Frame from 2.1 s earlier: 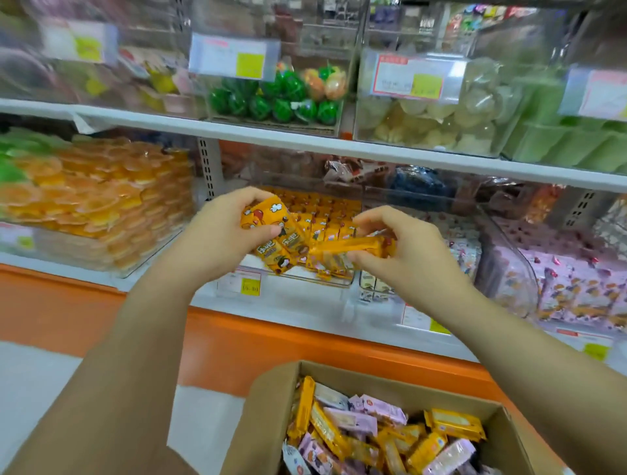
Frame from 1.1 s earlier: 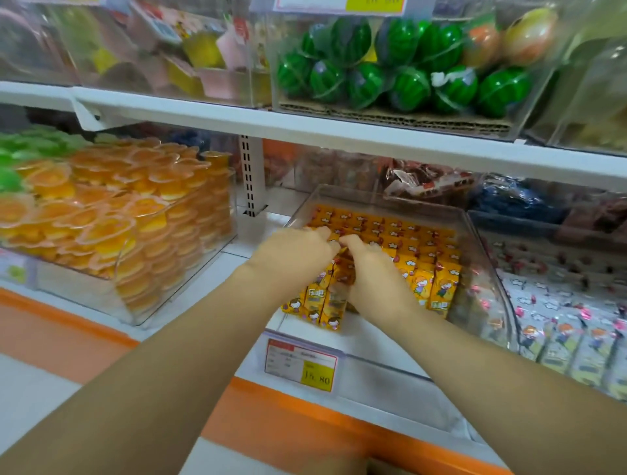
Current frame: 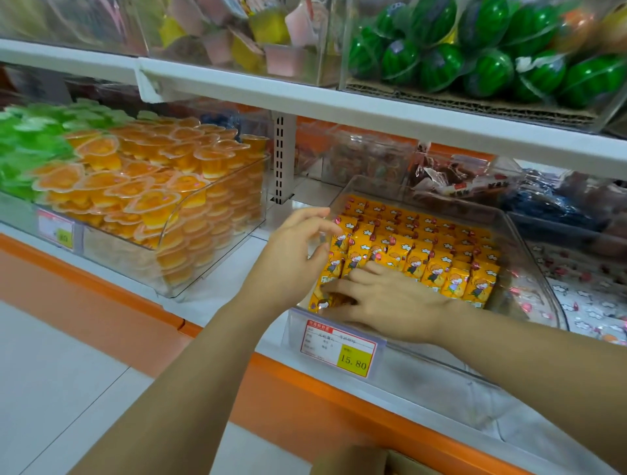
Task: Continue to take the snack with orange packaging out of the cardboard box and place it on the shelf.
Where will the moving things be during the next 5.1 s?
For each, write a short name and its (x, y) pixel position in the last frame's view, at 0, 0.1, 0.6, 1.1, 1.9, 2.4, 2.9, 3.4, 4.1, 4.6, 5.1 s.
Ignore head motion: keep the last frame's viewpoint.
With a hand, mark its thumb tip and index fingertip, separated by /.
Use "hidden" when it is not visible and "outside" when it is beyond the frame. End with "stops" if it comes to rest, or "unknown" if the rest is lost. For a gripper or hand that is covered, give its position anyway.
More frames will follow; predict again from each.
orange snack pack: (338, 299) (340, 298) (364, 304) (373, 283) (373, 302) (345, 298) (332, 295) (333, 294) (356, 285) (367, 284) (374, 280)
left hand: (324, 241)/(344, 233) (325, 242)/(346, 234) (325, 242)/(343, 232) (325, 242)/(343, 233) (327, 241)/(345, 234) (326, 241)/(344, 234) (323, 241)/(343, 233) (323, 242)/(341, 232) (321, 242)/(339, 233) (321, 241)/(338, 232) (368, 254)/(381, 245)
right hand: (349, 309)/(324, 310) (354, 310)/(324, 307) (358, 300)/(330, 275) (361, 295)/(384, 233) (387, 308)/(371, 284) (338, 291)/(350, 280) (322, 282)/(331, 270) (322, 274)/(346, 220) (353, 265)/(350, 241) (368, 259)/(371, 235) (401, 291)/(399, 259)

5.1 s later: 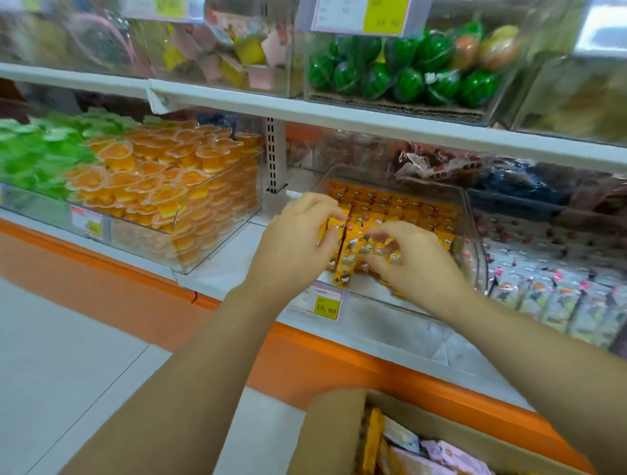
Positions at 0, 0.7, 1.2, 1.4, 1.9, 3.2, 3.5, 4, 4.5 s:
orange snack pack: hidden outside outside outside outside (523, 343) (420, 251) (362, 261) (366, 258)
orange snack pack: hidden outside outside outside outside (579, 364) (450, 265) (379, 266) (384, 262)
left hand: (332, 224)/(344, 217) (419, 453)/(426, 442) outside/(411, 464) outside outside/(511, 458) (504, 341)/(502, 316) (409, 260)/(410, 240) (309, 247)/(323, 239) (343, 260)/(355, 259)
right hand: (363, 253)/(362, 229) outside outside outside outside (542, 329)/(545, 279) (417, 245)/(425, 228) (363, 251)/(380, 229) (385, 267)/(386, 228)

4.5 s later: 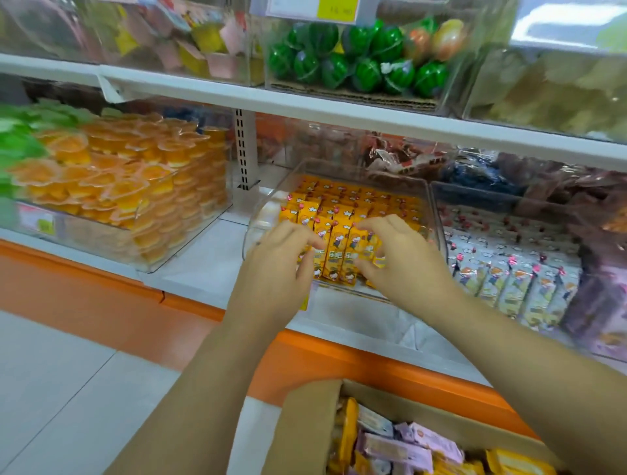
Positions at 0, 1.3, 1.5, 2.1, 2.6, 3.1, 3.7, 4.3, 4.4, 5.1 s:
orange snack pack: (348, 431) (360, 424) outside outside (423, 445) (477, 435) (494, 344) (369, 261) (373, 263) (369, 259)
orange snack pack: hidden outside outside outside outside (472, 471) (477, 366) (389, 269) (394, 271) (386, 268)
left hand: (310, 250)/(322, 248) (363, 432)/(362, 391) (373, 457)/(372, 418) (438, 470)/(427, 421) (418, 438)/(400, 417) (462, 438)/(460, 425) (462, 366)/(465, 335) (286, 223)/(292, 207) (288, 231)/(296, 216) (317, 254)/(333, 237)
right hand: (353, 256)/(353, 218) outside/(472, 468) outside outside outside/(464, 461) outside/(501, 471) (533, 368)/(528, 327) (375, 245)/(378, 225) (380, 248)/(383, 233) (382, 255)/(370, 224)

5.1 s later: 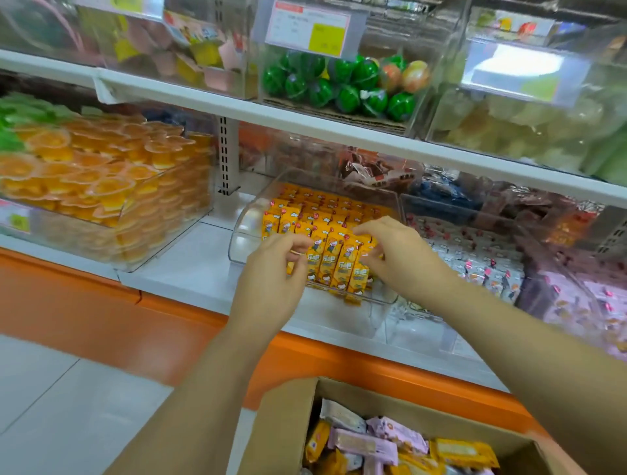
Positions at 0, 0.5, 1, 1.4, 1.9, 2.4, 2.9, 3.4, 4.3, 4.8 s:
orange snack pack: (317, 441) (317, 441) (327, 434) (323, 440) (345, 435) (406, 415) (468, 368) (358, 241) (352, 290) (349, 290)
orange snack pack: (463, 452) (463, 452) (459, 454) (450, 457) (450, 435) (513, 431) (502, 348) (392, 228) (375, 284) (372, 282)
left hand: (301, 253)/(315, 238) (381, 377)/(395, 371) (348, 435)/(343, 408) (346, 459)/(326, 400) (363, 445)/(356, 417) (426, 416)/(427, 402) (489, 367)/(493, 312) (387, 228)/(389, 194) (376, 279)/(382, 252) (373, 278)/(380, 262)
right hand: (359, 255)/(348, 229) (454, 414)/(442, 398) outside/(466, 443) (454, 469)/(453, 447) (449, 424)/(454, 426) (539, 417)/(521, 414) (541, 381)/(532, 356) (427, 261)/(425, 217) (393, 264)/(386, 246) (391, 272)/(385, 257)

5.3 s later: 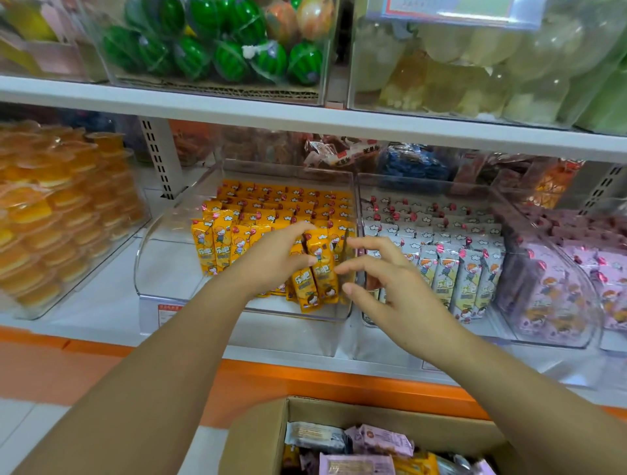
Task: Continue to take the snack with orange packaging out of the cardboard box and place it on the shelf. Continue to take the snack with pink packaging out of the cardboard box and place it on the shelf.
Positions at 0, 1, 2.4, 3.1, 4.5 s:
orange snack pack: (304, 279) (313, 268) (303, 272) stops
pink snack pack: (357, 465) (357, 465) (357, 465) (352, 456) (527, 460)
pink snack pack: (381, 440) (381, 440) (381, 440) (380, 440) (540, 424)
left hand: (316, 254)/(320, 226) (335, 253)/(333, 223) (343, 459)/(354, 448) (331, 448)/(333, 434) (502, 415)/(510, 352)
right hand: (342, 286)/(328, 274) (342, 286)/(328, 273) outside/(443, 471) (399, 466)/(391, 429) (533, 427)/(504, 384)

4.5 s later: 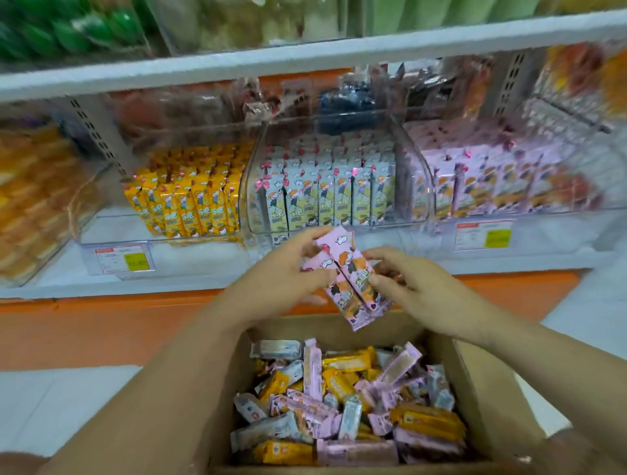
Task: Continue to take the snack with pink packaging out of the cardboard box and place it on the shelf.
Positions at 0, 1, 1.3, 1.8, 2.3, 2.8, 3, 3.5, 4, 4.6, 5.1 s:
pink snack pack: (340, 291) (518, 182) (508, 192) stops
pink snack pack: (355, 268) (534, 177) (525, 183) stops
pair of pink snack packs: (309, 411) (309, 411) (309, 411) (309, 411) (309, 411) (309, 411) (309, 411) (317, 411) (318, 414) (322, 340) (333, 288)
pink snack pack: (398, 366) (398, 366) (398, 366) (398, 366) (398, 366) (398, 366) (398, 366) (389, 373) (379, 373) (372, 317) (396, 255)
left hand: (338, 272)/(344, 227) (522, 181)/(538, 139) (513, 173)/(532, 141) (518, 180)/(546, 147) (519, 182)/(536, 158) (414, 260)/(423, 254) (322, 316)/(333, 309) (304, 386)/(307, 361) (300, 420)/(316, 386) (320, 366)/(317, 324) (332, 313)/(333, 249)
right hand: (364, 277)/(351, 254) (563, 206)/(553, 189) (548, 204)/(539, 190) (545, 204)/(535, 187) (542, 205)/(534, 190) (462, 281)/(449, 270) (407, 337)/(397, 323) (396, 371)/(390, 336) (374, 375)/(374, 349) (377, 320)/(368, 313) (409, 278)/(405, 251)

